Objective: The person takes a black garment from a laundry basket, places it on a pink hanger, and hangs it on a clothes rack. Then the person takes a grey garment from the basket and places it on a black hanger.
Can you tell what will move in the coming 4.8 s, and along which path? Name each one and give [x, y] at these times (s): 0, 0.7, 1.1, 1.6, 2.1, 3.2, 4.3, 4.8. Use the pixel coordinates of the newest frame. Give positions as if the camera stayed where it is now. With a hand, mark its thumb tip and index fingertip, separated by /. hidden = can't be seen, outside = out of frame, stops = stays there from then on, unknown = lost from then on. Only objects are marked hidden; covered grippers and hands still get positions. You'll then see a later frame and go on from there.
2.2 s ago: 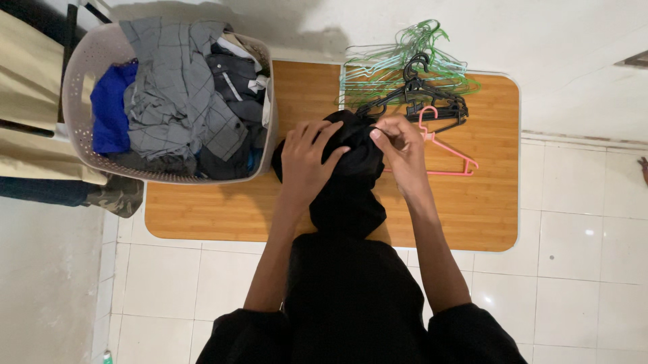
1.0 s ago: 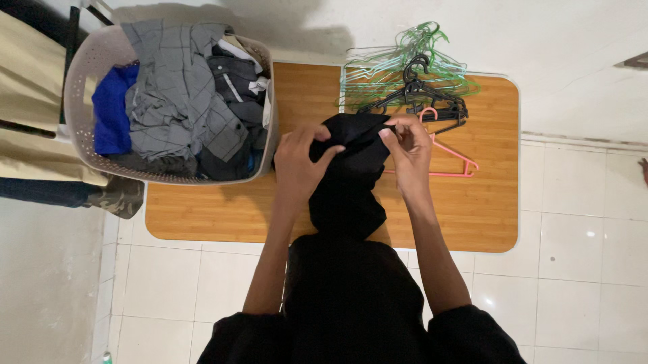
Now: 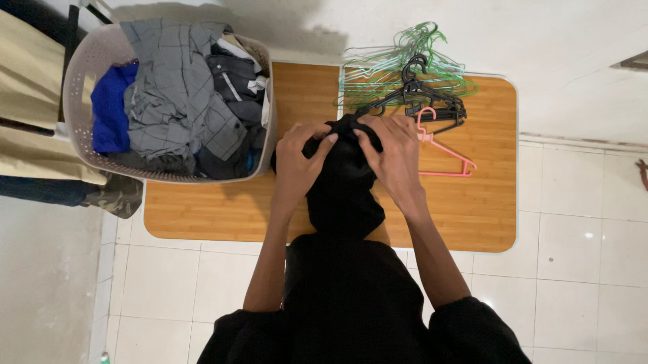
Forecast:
left hand: [335, 135]/[328, 129] [343, 157]/[341, 151] [329, 145]/[328, 137] [338, 134]/[333, 130] [314, 121]/[315, 124] [307, 119]/[313, 126] [314, 119]/[315, 126] [328, 121]/[331, 130]
right hand: [357, 132]/[362, 122] [387, 111]/[391, 126] [389, 114]/[387, 125] [373, 120]/[384, 114] [376, 136]/[380, 135] [398, 135]/[403, 132] [391, 143]/[394, 140] [370, 132]/[374, 128]

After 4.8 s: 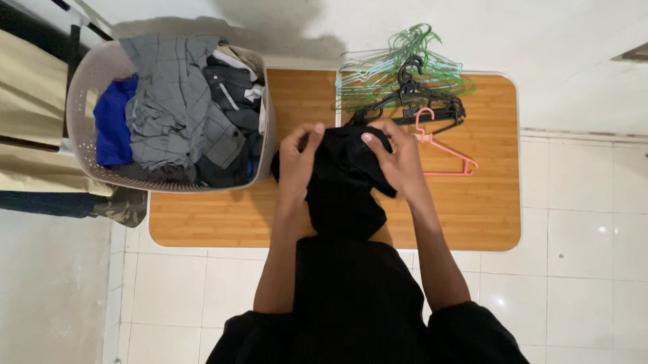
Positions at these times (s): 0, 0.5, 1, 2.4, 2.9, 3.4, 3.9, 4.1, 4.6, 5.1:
left hand: [322, 126]/[325, 135] [351, 150]/[336, 136] [342, 142]/[337, 133] [319, 126]/[315, 123] [340, 131]/[335, 126] [342, 138]/[337, 128] [363, 145]/[355, 117] [355, 161]/[348, 140] [355, 135]/[352, 131] [338, 147]/[331, 140]
right hand: [363, 136]/[367, 132] [365, 131]/[367, 121] [359, 139]/[368, 132] [376, 126]/[375, 115] [363, 135]/[356, 121] [398, 131]/[391, 117] [386, 135]/[386, 120] [402, 126]/[402, 113] [364, 153]/[372, 113] [378, 129]/[383, 117]

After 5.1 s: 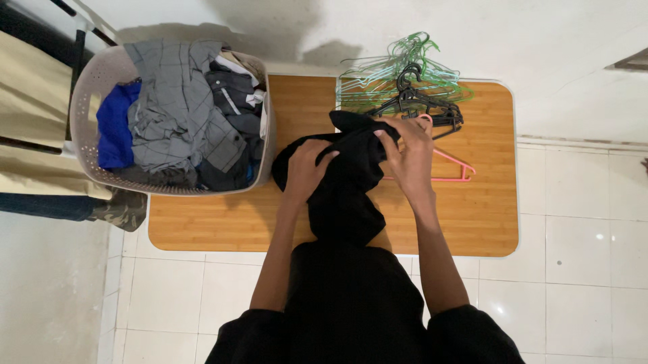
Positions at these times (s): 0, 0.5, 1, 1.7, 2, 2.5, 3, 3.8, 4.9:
black trousers: [344, 179] [345, 183] [343, 174] [334, 175] [336, 176] [334, 174] [331, 175] [345, 170] [347, 170]
left hand: [338, 150]/[331, 142] [359, 145]/[355, 136] [313, 156]/[313, 144] [318, 150]/[322, 130] [306, 144]/[310, 134] [318, 149]/[310, 124] [327, 148]/[328, 134] [334, 140]/[328, 129] [333, 142]/[323, 129]
right hand: [378, 132]/[383, 120] [361, 145]/[364, 132] [379, 142]/[387, 134] [361, 155]/[360, 139] [353, 159]/[355, 144] [356, 152]/[357, 134] [339, 176]/[341, 132] [377, 139]/[385, 111] [410, 119]/[416, 114]

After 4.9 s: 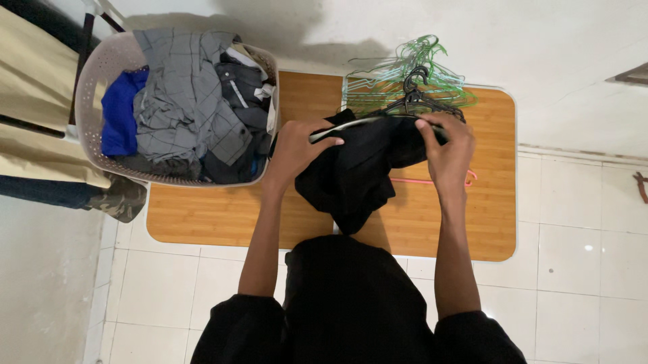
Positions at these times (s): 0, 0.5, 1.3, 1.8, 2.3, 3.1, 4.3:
black trousers: [352, 170] [351, 173] [349, 165] [346, 176] [351, 173] [348, 167] [333, 166]
left hand: [339, 141]/[329, 128] [359, 140]/[350, 127] [325, 117]/[328, 109] [338, 126]/[342, 118] [353, 133]/[349, 126] [323, 144]/[321, 143] [313, 128]/[303, 124]
right hand: [417, 120]/[423, 115] [365, 147]/[375, 131] [368, 153]/[370, 150] [362, 145]/[364, 123] [385, 121]/[385, 121] [413, 117]/[415, 130] [376, 135]/[383, 119]

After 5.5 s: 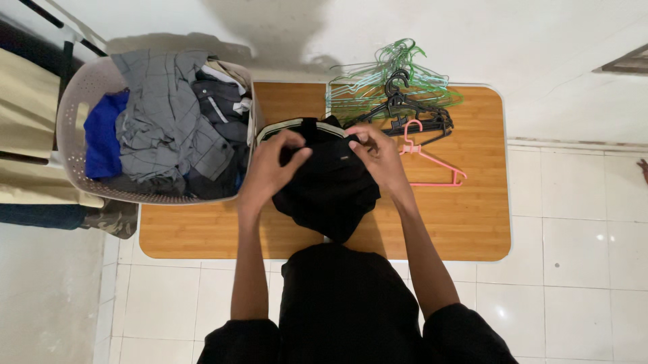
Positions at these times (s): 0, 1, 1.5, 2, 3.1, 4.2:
black trousers: [325, 179] [352, 179] [355, 175] [348, 182] [333, 186] [318, 185]
pink plastic hanger: [415, 162] [429, 162] [436, 166] [450, 129] [342, 127] [324, 136]
left hand: [307, 151]/[299, 141] [374, 145]/[372, 143] [370, 144]/[369, 142] [346, 140]/[347, 130] [323, 154]/[315, 145] [311, 158]/[303, 143]
right hand: [351, 147]/[349, 137] [407, 160]/[430, 134] [418, 152]/[418, 147] [452, 124]/[452, 119] [353, 140]/[355, 130] [337, 146]/[346, 146]

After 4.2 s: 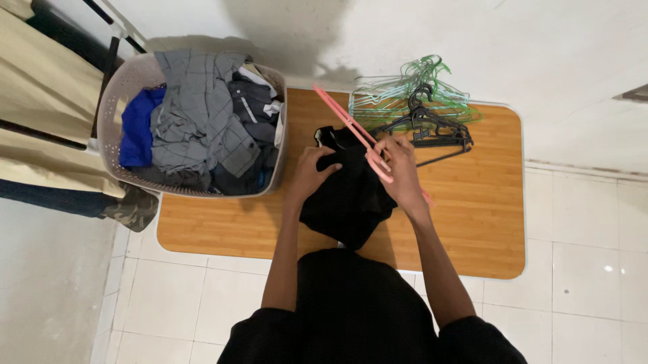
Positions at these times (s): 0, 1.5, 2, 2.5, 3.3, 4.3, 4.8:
black trousers: [346, 192] [348, 183] [349, 180] [347, 180] [344, 184] [345, 188] [333, 190]
pink plastic hanger: [369, 145] [377, 128] [390, 132] [392, 133] [387, 149] [384, 143] [371, 111]
left hand: [340, 165]/[332, 151] [317, 149]/[317, 140] [308, 131]/[307, 124] [314, 131]/[308, 120] [304, 128]/[293, 108] [313, 137]/[309, 131] [295, 129]/[293, 125]
right hand: [370, 155]/[379, 155] [379, 150]/[389, 146] [389, 146]/[399, 141] [404, 138]/[402, 129] [406, 149]/[399, 147] [392, 128]/[393, 124] [328, 167]/[327, 156]

